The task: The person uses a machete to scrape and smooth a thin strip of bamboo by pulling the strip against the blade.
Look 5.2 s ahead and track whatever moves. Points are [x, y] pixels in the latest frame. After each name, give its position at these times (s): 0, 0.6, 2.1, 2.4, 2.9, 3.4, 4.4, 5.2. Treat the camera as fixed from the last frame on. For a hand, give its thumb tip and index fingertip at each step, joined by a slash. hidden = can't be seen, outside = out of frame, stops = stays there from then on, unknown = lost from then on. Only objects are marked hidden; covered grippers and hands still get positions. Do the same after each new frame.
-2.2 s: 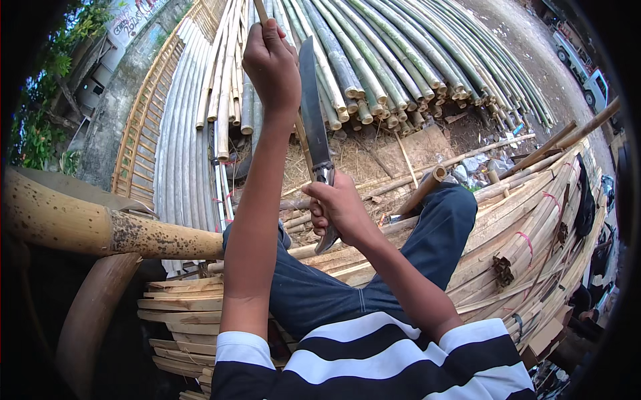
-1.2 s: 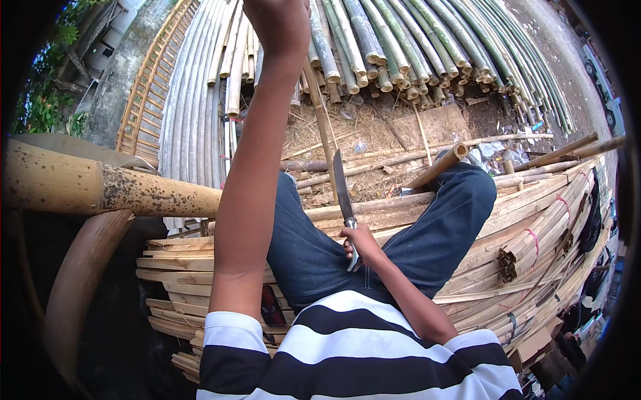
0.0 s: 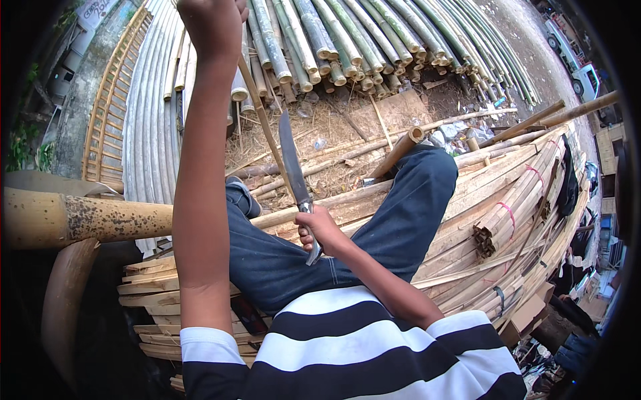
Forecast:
machete with metal handle: [297, 183] [303, 185] [266, 145] [270, 152] [285, 198] [289, 137] [253, 125] [298, 204]
thin bamboo strip: [256, 100] [260, 86] [214, 87] [218, 90] [206, 104] [235, 99] [211, 73] [213, 75]
left hand: outside outside outside/[192, 6] outside/[197, 1] outside/[177, 6] outside outside/[182, 1] outside/[178, 7]
right hand: [294, 216]/[301, 216] [300, 214]/[307, 214] [270, 192]/[279, 189] [276, 198]/[288, 195] [294, 225]/[302, 225] [289, 163]/[301, 164] [254, 173]/[262, 169] [291, 228]/[295, 231]

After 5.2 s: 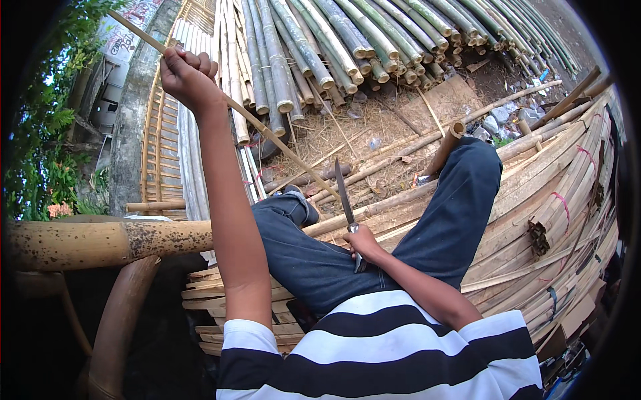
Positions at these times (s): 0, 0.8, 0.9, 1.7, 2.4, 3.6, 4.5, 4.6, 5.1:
machete with metal handle: [349, 210] [323, 175] [312, 154] [339, 152] [386, 155] [335, 154] [329, 125] [338, 144] [328, 155]
thin bamboo strip: [238, 108] [266, 124] [267, 120] [256, 103] [282, 104] [305, 110] [307, 143] [306, 155] [302, 106]
left hand: [168, 48]/[187, 55] [181, 31]/[200, 41] [184, 29]/[203, 39] [193, 29]/[209, 42] [226, 13]/[231, 18] outside outside outside/[259, 1] outside/[279, 5]
right hand: [342, 234]/[347, 237] [325, 209]/[332, 209] [318, 197]/[327, 198] [349, 194]/[358, 195] [418, 215]/[436, 206] [367, 175]/[374, 164] [351, 163]/[364, 153] [358, 179]/[370, 169] [358, 181]/[366, 173]

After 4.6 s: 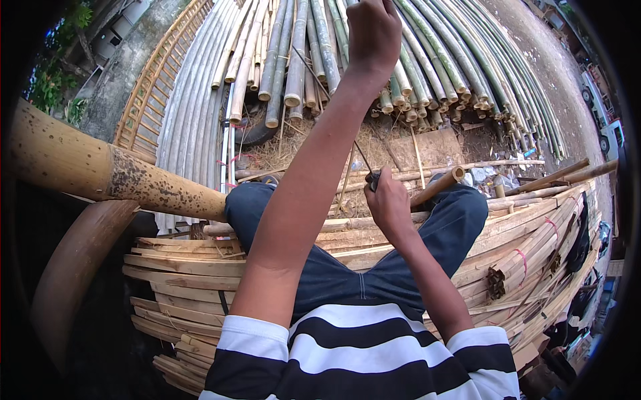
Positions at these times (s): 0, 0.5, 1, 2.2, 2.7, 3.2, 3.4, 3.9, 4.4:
machete with metal handle: [361, 153] [349, 160] [348, 208] [373, 254] [342, 164] [325, 184] [325, 132] [326, 138] [333, 131]
thin bamboo strip: [353, 150] [368, 105] [366, 113] [312, 103] [331, 118] [308, 115] [310, 109] [304, 104] [313, 107]
left hand: outside/[382, 1] outside/[395, 15] outside/[387, 1] outside/[292, 0] outside/[311, 3] outside/[294, 6] outside/[279, 7] outside/[282, 14] outside/[299, 12]
right hand: [368, 190]/[383, 185] [369, 192]/[379, 187] [369, 230]/[373, 224] [396, 291]/[401, 288] [329, 217]/[337, 214] [321, 215]/[327, 218] [315, 184]/[323, 182] [318, 186]/[327, 183] [323, 177]/[333, 176]

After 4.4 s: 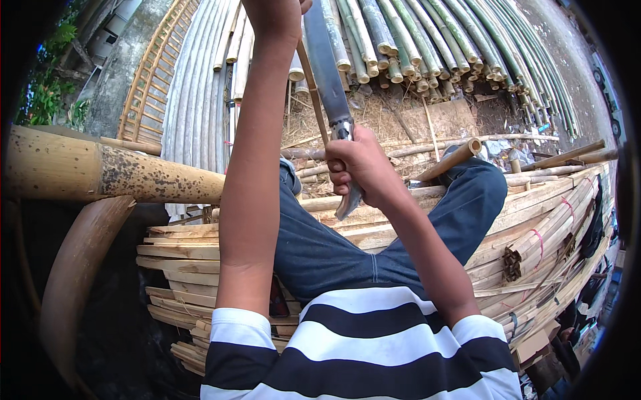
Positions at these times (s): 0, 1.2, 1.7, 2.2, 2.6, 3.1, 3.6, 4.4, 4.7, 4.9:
machete with metal handle: [335, 100] [410, 116] [361, 107] [366, 142] [367, 144] [369, 97] [373, 133] [373, 123] [390, 144] [402, 156]
thin bamboo strip: [309, 74] [316, 56] [352, 58] [335, 73] [355, 69] [361, 55] [366, 69] [365, 77] [350, 97] [349, 88]
left hand: outside outside/[256, 6] outside outside outside outside outside outside outside/[335, 31] outside/[330, 18]
right hand: [326, 151]/[338, 150] [397, 152]/[406, 149] [360, 177]/[367, 162] [364, 196]/[374, 184] [359, 195]/[368, 189] [355, 157]/[364, 154] [364, 179]/[373, 179] [370, 165]/[377, 162] [389, 183]/[396, 180] [399, 192]/[406, 188]

